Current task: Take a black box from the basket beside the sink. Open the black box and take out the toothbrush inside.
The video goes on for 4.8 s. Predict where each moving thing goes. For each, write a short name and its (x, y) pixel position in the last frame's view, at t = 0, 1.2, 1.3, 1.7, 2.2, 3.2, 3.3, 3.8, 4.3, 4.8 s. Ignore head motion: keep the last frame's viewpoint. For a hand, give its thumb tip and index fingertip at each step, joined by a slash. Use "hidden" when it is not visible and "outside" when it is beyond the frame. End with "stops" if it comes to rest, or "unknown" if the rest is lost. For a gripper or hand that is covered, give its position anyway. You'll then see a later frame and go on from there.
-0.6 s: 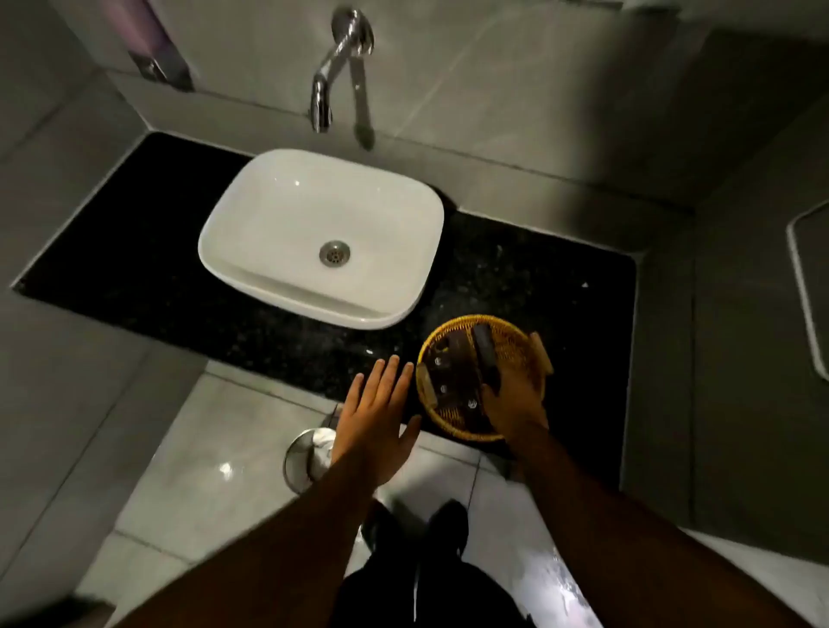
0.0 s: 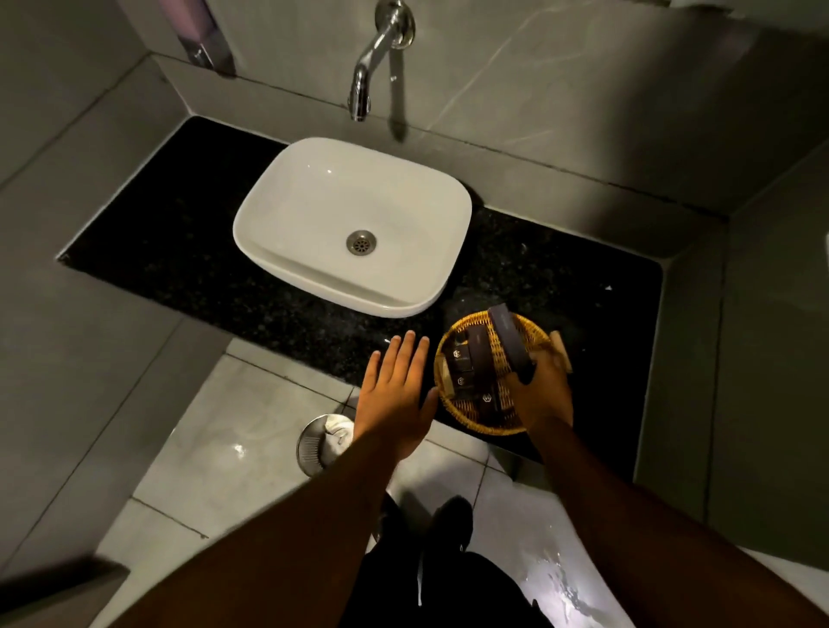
long black box: (512, 343) (433, 305) (433, 303) (429, 292) (428, 296) (423, 276) (422, 276) (351, 262) (351, 255) (321, 252)
small toothpaste tube: hidden hidden hidden hidden hidden hidden hidden hidden (434, 357) (486, 378)
left hand: (435, 384)/(421, 335) (401, 292)/(390, 280) (396, 287)/(383, 284) (385, 279)/(377, 261) (375, 280)/(383, 241) (362, 331)/(358, 250) (339, 326)/(342, 261) (265, 247)/(261, 162) (279, 202)/(277, 131) (234, 201)/(251, 185)
right hand: (503, 367)/(519, 360) (421, 321)/(432, 288) (420, 322)/(431, 289) (412, 309)/(422, 268) (406, 309)/(411, 267) (448, 258)/(442, 238) (463, 252)/(456, 238) (449, 292)/(425, 285) (435, 321)/(406, 322) (473, 374)/(461, 358)

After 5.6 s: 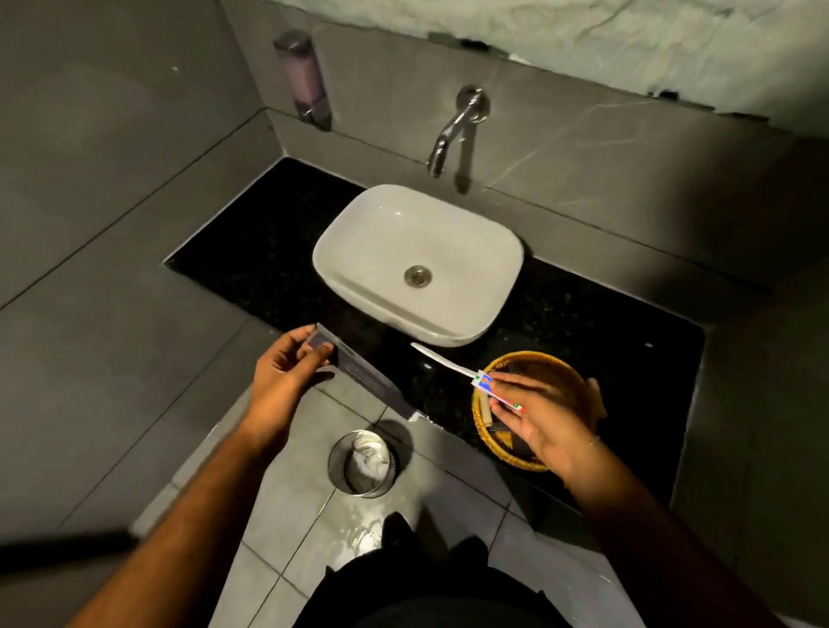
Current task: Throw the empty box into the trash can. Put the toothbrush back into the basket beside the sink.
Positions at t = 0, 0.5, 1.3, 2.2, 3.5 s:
long black box: (363, 370) (316, 464) hidden hidden hidden
white toothbrush: (461, 369) (401, 421) (446, 407) (541, 415) (541, 409)
small toothpaste tube: (495, 392) (430, 437) (486, 424) (602, 427) (582, 400)
left hand: (325, 351)/(329, 337) (311, 468)/(299, 463) (410, 373)/(418, 371) (537, 402)/(536, 405) (533, 392)/(530, 396)
right hand: (490, 387)/(488, 378) (424, 430)/(427, 427) (481, 425)/(479, 418) (606, 430)/(603, 425) (592, 395)/(589, 381)

